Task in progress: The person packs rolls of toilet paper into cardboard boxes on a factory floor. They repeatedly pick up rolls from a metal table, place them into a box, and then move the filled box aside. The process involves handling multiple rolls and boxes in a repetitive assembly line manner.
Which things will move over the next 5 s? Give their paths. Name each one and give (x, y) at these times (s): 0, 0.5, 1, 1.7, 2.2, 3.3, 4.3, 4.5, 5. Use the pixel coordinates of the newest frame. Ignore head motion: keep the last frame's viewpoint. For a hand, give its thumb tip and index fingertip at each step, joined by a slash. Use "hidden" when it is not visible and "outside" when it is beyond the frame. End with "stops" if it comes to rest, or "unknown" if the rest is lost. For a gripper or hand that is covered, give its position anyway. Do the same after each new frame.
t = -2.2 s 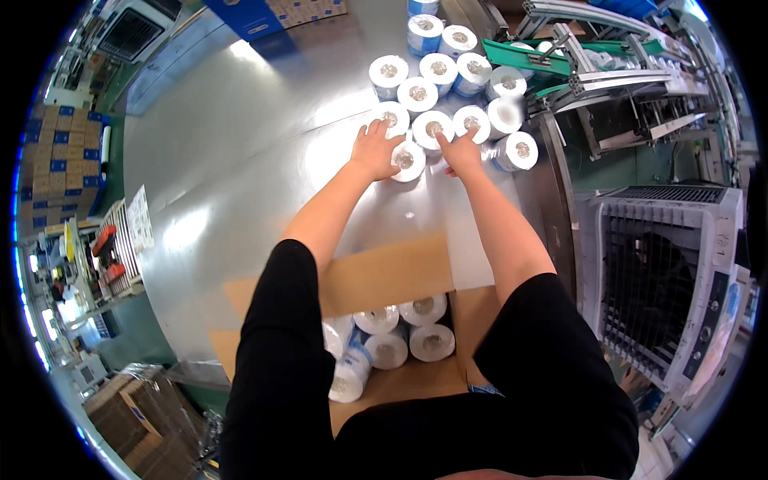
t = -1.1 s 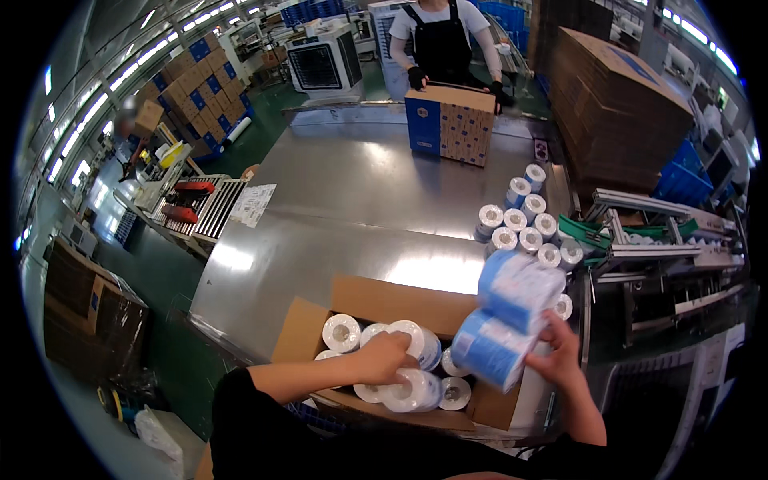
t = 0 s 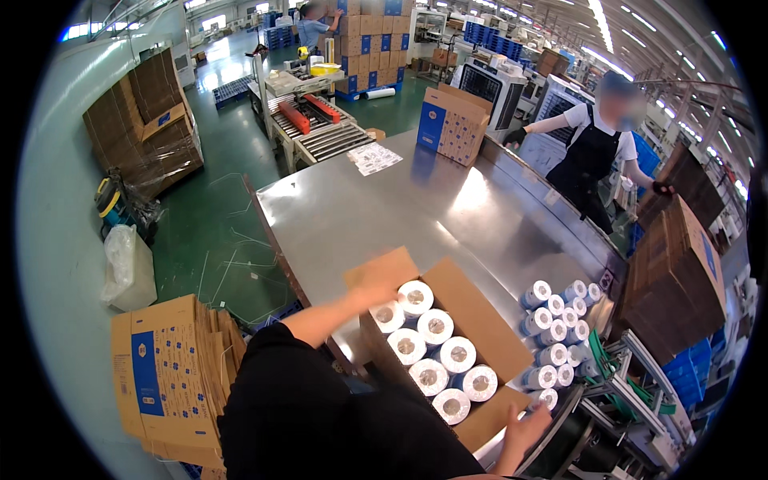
brown cardboard box with blue print: (434, 350) (436, 343) (446, 343) (425, 342) (393, 259) (401, 135) stops
brown cardboard box with blue print: (158, 378) (158, 378) (158, 378) (158, 378) (158, 378) (161, 363) (102, 274) (163, 267) (412, 340)
left hand: (403, 297)/(405, 277) (383, 311)/(380, 291) (441, 325)/(447, 311) (416, 341)/(426, 313) (394, 315)/(412, 293) (197, 322)/(192, 310) (224, 248)/(230, 224) (265, 274)/(282, 255) (337, 290)/(352, 275)
right hand: (525, 404)/(539, 407) (464, 369)/(468, 376) (498, 397)/(501, 394) (467, 383)/(475, 379) (411, 396)/(404, 397) (411, 397)/(416, 393) (420, 367)/(424, 360) (436, 354)/(445, 336) (520, 408)/(536, 408)

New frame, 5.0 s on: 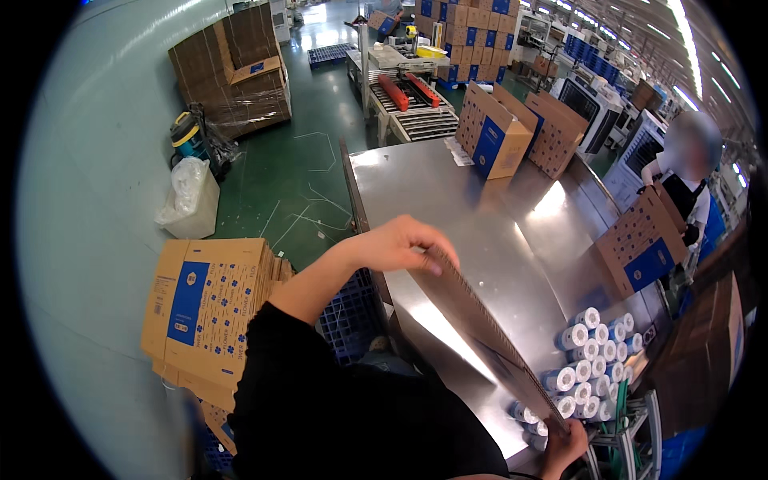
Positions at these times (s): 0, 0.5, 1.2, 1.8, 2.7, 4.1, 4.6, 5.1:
brown cardboard box with blue print: (486, 336) (493, 358) (542, 366) (558, 374) (523, 359) (515, 404) (499, 407) (494, 401)
left hand: (440, 273)/(459, 261) (467, 324)/(493, 300) (476, 309)/(473, 311) (483, 397)/(482, 382) (479, 310)/(497, 290) (464, 313)/(459, 311) (451, 330)/(448, 318) (532, 380)/(553, 368)
right hand: (550, 424)/(564, 427) (543, 413)/(563, 401) (544, 437)/(547, 454) (528, 389)/(524, 408) (545, 399)/(545, 387) (533, 450)/(547, 446) (505, 454)/(512, 461) (484, 453)/(495, 448)

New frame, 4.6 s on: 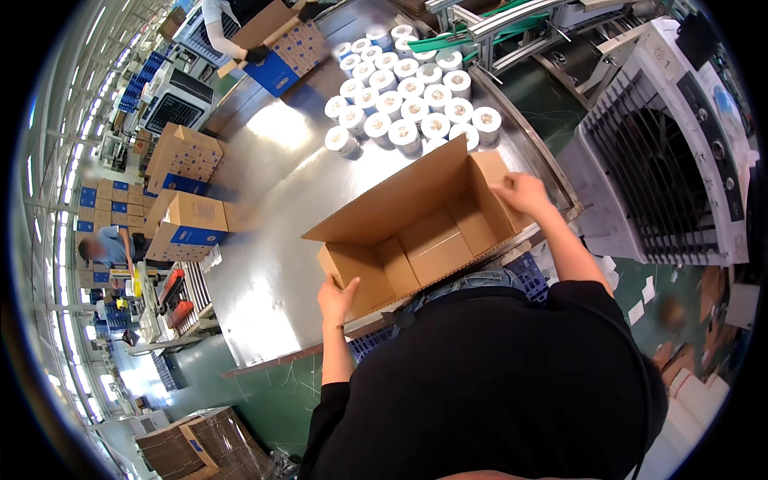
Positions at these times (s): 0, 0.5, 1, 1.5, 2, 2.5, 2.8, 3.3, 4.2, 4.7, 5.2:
brown cardboard box with blue print: (418, 234) (408, 245) (428, 251) (393, 240) stops
pair of wrapped toilet paper rolls: hidden (439, 135) (439, 135) (441, 137) (397, 102) (365, 270) (363, 264) (356, 261) stops
pair of wrapped toilet paper rolls: hidden (466, 121) (466, 121) (467, 129) (471, 127) (381, 181) (392, 243) (381, 249) stops
pair of wrapped toilet paper rolls: hidden hidden hidden hidden hidden hidden (350, 143) (350, 143) (306, 145) (414, 239) (397, 246)
pair of wrapped toilet paper rolls: hidden (482, 108) (482, 108) (482, 108) (482, 108) (482, 108) (482, 108) (482, 108) (491, 122) (404, 109) (427, 230)
left hand: (350, 278)/(339, 279) (375, 210)/(357, 186) (419, 192)/(411, 206) (440, 157)/(450, 145) (368, 114)/(367, 105) (374, 268)/(370, 256) (364, 270)/(365, 269) (350, 146)/(348, 146) (283, 147)/(287, 141) (421, 242)/(420, 234) (407, 248)/(411, 241)
right hand: (496, 193)/(508, 177) (495, 217)/(491, 200) (496, 216)/(494, 201) (473, 156)/(474, 127) (470, 141)/(471, 122) (428, 213)/(399, 190) (401, 255)/(388, 237) (356, 240)/(350, 238) (492, 135)/(491, 114) (440, 137)/(424, 98) (450, 243)/(445, 234)

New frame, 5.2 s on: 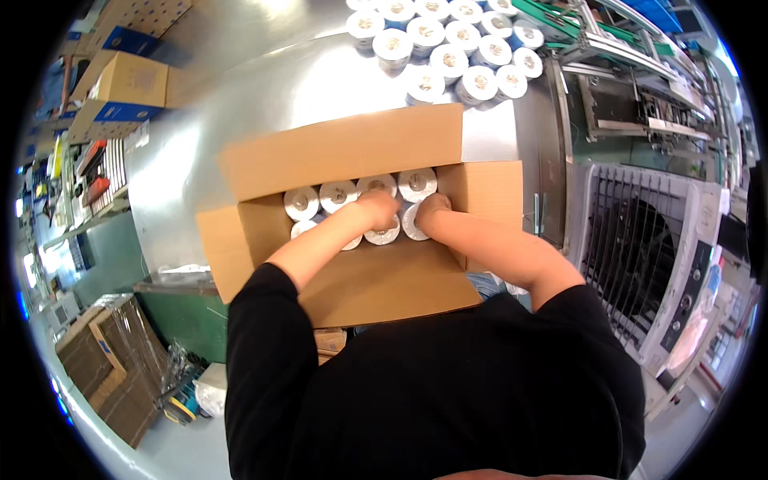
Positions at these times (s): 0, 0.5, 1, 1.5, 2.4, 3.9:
pair of wrapped toilet paper rolls: (379, 210) (399, 208) (399, 208) (399, 208) (399, 208) hidden
pair of wrapped toilet paper rolls: (418, 202) (436, 206) (436, 206) (436, 206) (436, 206) hidden
pair of wrapped toilet paper rolls: (436, 74) (437, 77) (435, 83) (358, 229) (300, 216) (300, 216)
pair of wrapped toilet paper rolls: (493, 83) (497, 83) (493, 102) (538, 124) (344, 218) (344, 218)
pair of wrapped toilet paper rolls: hidden (369, 43) (369, 43) (369, 43) (362, 51) (378, 219)
pair of wrapped toilet paper rolls: hidden hidden hidden (493, 49) (491, 60) (429, 209)
left hand: (394, 223)/(399, 212) (425, 85)/(441, 86) (429, 92)/(439, 84) (304, 223)/(311, 204) (363, 59)/(351, 39) (385, 230)/(388, 218)
right hand: (436, 227)/(432, 212) (493, 89)/(511, 89) (482, 98)/(507, 99) (549, 193)/(563, 146) (489, 84)/(514, 82) (435, 237)/(426, 205)

